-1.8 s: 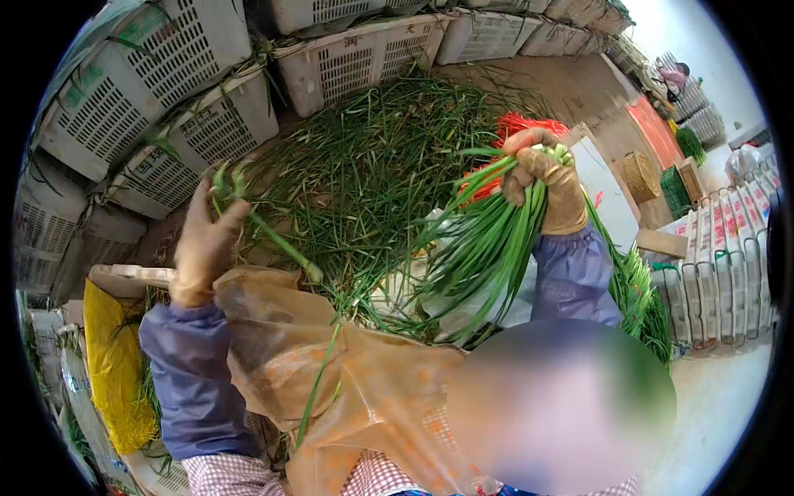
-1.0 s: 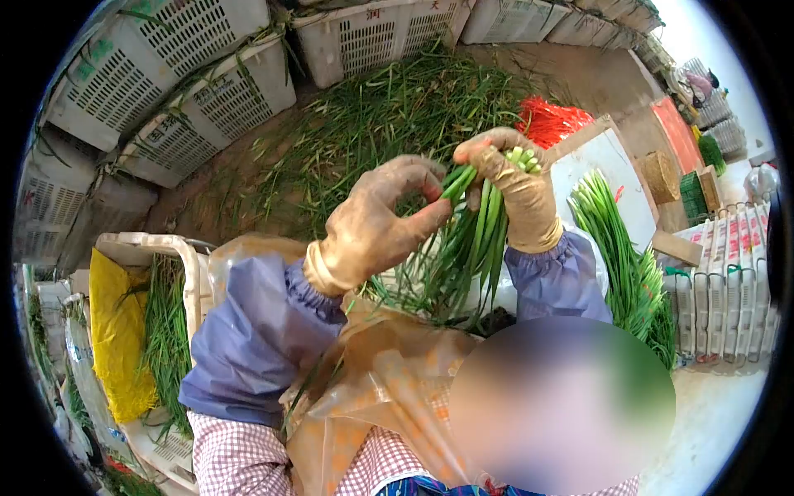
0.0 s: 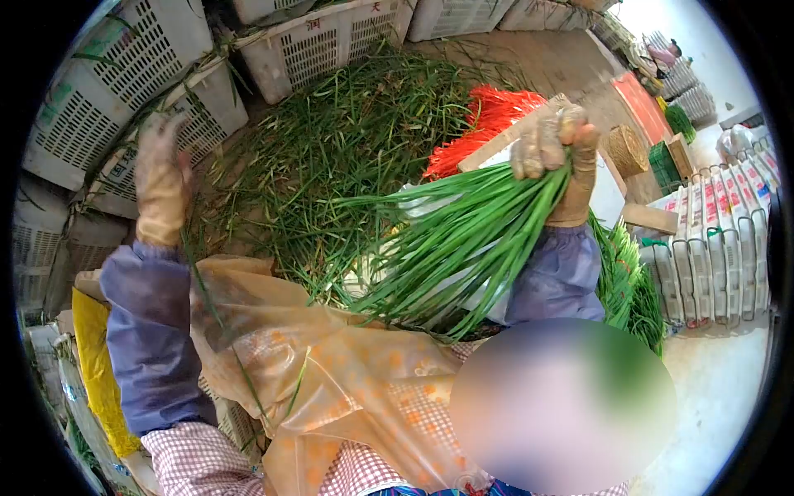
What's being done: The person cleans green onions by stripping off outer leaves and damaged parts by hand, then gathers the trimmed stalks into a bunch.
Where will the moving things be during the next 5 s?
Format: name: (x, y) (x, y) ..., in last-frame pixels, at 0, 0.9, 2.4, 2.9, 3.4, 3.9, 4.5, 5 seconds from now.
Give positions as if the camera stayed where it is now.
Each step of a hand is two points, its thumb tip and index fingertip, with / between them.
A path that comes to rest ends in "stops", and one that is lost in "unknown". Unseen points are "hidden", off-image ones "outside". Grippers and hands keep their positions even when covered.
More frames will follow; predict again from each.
bunch of trimmed green onions: (484, 223) (386, 253) (553, 214) hidden hidden hidden hidden hidden
large bunch of untrimmed green onions: hidden hidden hidden hidden hidden hidden (130, 329) (105, 356)
left hand: (195, 149)/(194, 122) (434, 244)/(438, 214) (215, 353)/(220, 334) (142, 482)/(141, 479) (127, 418)/(123, 413) (145, 328)/(128, 319) (134, 324)/(124, 321) (111, 358)/(97, 348)
right hand: (600, 135)/(570, 142) (485, 124)/(457, 72) (529, 167)/(542, 118) (149, 388)/(140, 380) (179, 429)/(175, 424) (166, 386)/(161, 380) (156, 370)/(156, 361) (104, 353)/(89, 324)

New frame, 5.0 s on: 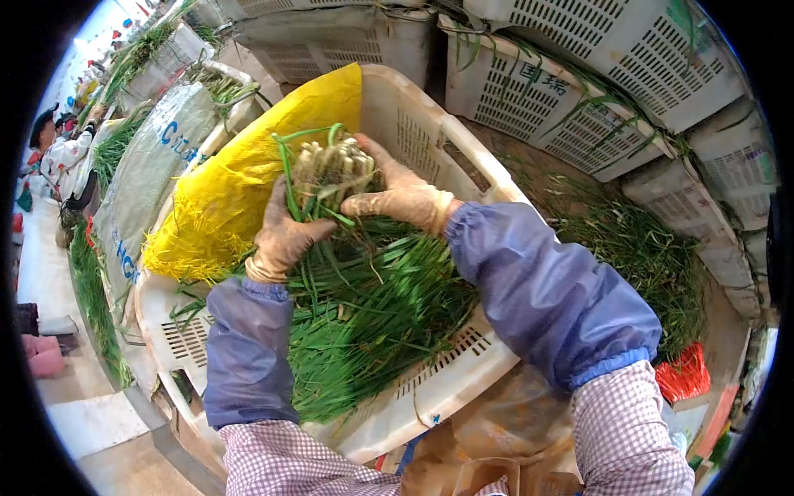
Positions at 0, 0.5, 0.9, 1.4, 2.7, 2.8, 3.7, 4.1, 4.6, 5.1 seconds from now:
large bunch of untrimmed green onions: (329, 205) (308, 254) (320, 279) (715, 259) (617, 433) (598, 450) (693, 351) (628, 399) (529, 358) (579, 392)
withered brown leaf: hidden hidden hidden hidden hidden hidden hidden hidden (474, 427) (489, 418)
left hand: (339, 221)/(316, 171) (332, 298)/(302, 258) (406, 275)/(384, 244) (333, 265)/(336, 258) (627, 450)/(616, 447) (634, 432)/(622, 437) (640, 451)/(649, 409) outside/(513, 487) (433, 491)/(444, 478) outside/(451, 483)
right hand: (347, 209)/(354, 139) (281, 245)/(269, 218) (344, 183)/(344, 141) unknown

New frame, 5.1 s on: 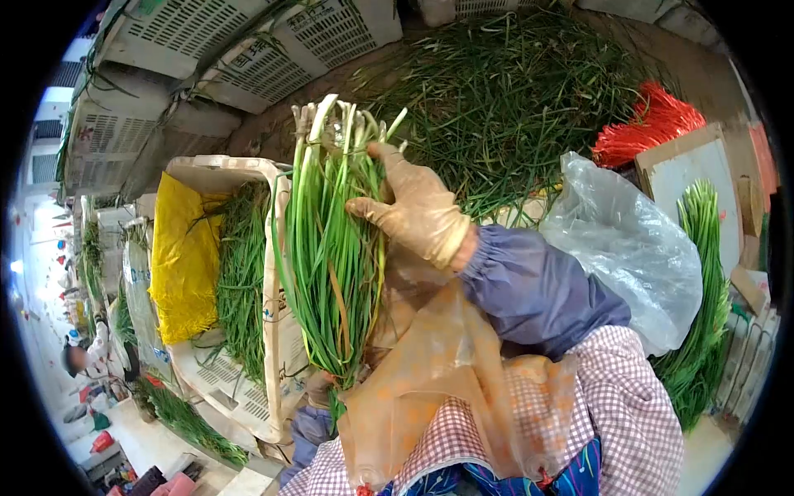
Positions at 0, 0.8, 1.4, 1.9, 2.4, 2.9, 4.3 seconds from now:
large bunch of untrimmed green onions: (333, 236) (335, 232) (347, 228) (349, 235) (350, 245) (368, 246) (391, 301)
withered brown leaf: (339, 298) (330, 311) (331, 316) (333, 311) (368, 307) (394, 300) hidden
left hand: (331, 384)/(350, 370) (333, 377)/(352, 362) (333, 366)/(351, 352) (331, 362)/(350, 348) (337, 366)/(353, 341) (352, 363)/(365, 352) (361, 384)/(361, 340)
right hand: (357, 208)/(378, 156) (534, 99)/(529, 80) (507, 55)/(498, 65) (404, 109)/(402, 115) (360, 159)/(364, 157) (416, 119)/(408, 124) (410, 203)/(392, 169)

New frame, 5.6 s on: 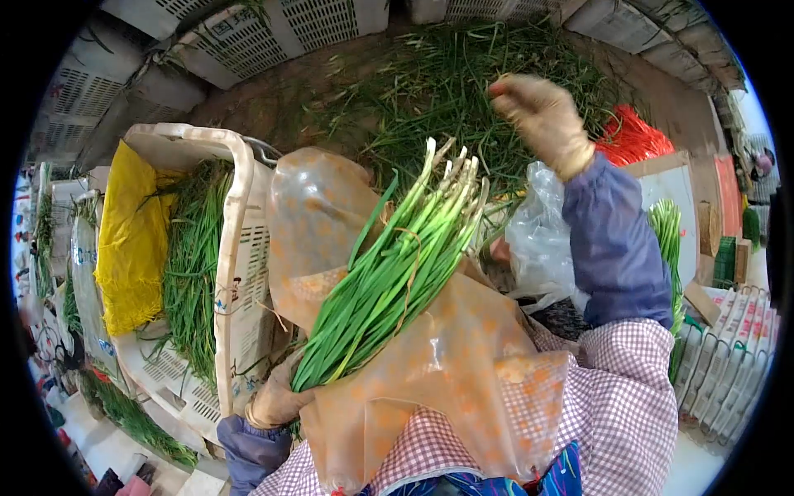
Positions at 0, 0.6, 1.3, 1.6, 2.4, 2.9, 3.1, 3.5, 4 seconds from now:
large bunch of untrimmed green onions: (391, 273) (386, 280) (370, 306) (372, 311) (378, 268) (372, 267) (414, 250) (384, 247) (386, 257)
withered brown leaf: (411, 273) (533, 153) hidden hidden hidden hidden hidden hidden hidden
left hand: (328, 391)/(320, 349) (341, 403)/(328, 346) (330, 412)/(334, 344) (335, 411)/(336, 345) (323, 401)/(314, 361) (366, 328)/(296, 213) (405, 294)/(403, 232) (355, 294)/(417, 258) (354, 297)/(398, 261)
right hand: (501, 104)/(498, 99) (550, 169)/(530, 181) (364, 337)/(354, 331) (379, 294)/(374, 290) (473, 205)/(429, 201) (405, 180)/(392, 166) (453, 168)/(430, 152) (575, 110)/(561, 94) (489, 186)/(478, 205)

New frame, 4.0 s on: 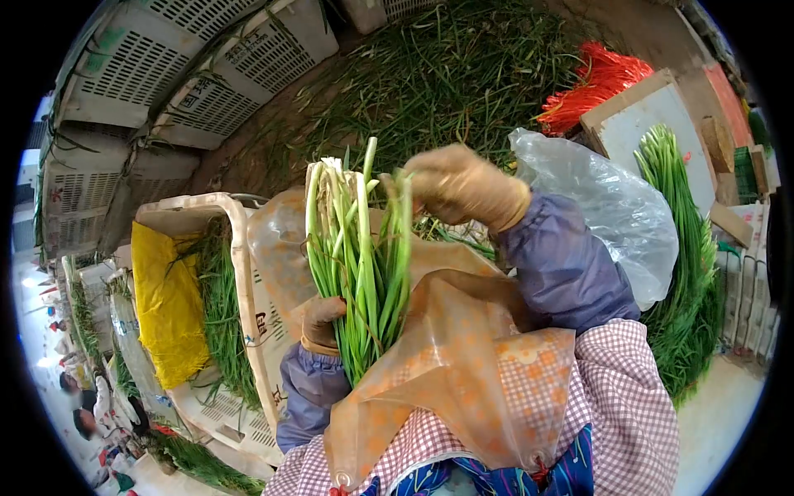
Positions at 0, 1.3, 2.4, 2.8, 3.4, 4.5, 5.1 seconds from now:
large bunch of untrimmed green onions: (357, 267) (339, 278) (346, 268) (350, 266) (355, 262) (340, 257) (331, 256)
left hand: (334, 308)/(373, 267) (315, 320)/(347, 263) (324, 310)/(356, 265) unknown
right hand: (411, 180)/(412, 199) (423, 211)/(418, 214) (499, 66)/(495, 54) (371, 190)/(381, 188) (401, 191)/(393, 199) (397, 162)/(398, 166) (461, 94)/(453, 92)

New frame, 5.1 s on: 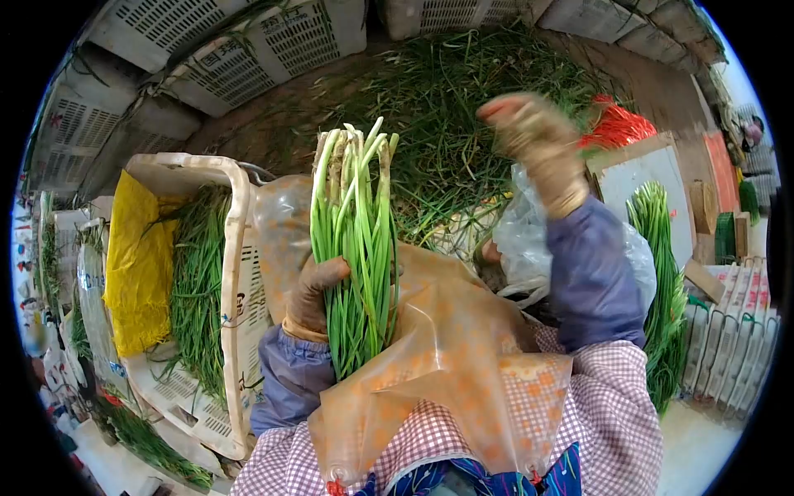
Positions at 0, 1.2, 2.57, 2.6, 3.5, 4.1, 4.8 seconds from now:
small bunch of peeled green onions: hidden (493, 158) (520, 197) (488, 207) (441, 224) (438, 216) (445, 215)
left hand: (342, 268)/(378, 236) (331, 275)/(362, 237) (337, 288)/(376, 249) (338, 287)/(376, 248) (337, 286)/(374, 251) (343, 275)/(372, 235) (343, 270)/(360, 239)
right hand: (513, 119)/(505, 116) (508, 120)/(507, 108) (497, 142)/(494, 149) (476, 163)/(478, 170) (417, 168)/(411, 179) (415, 145)/(402, 141) (417, 147)/(417, 152)

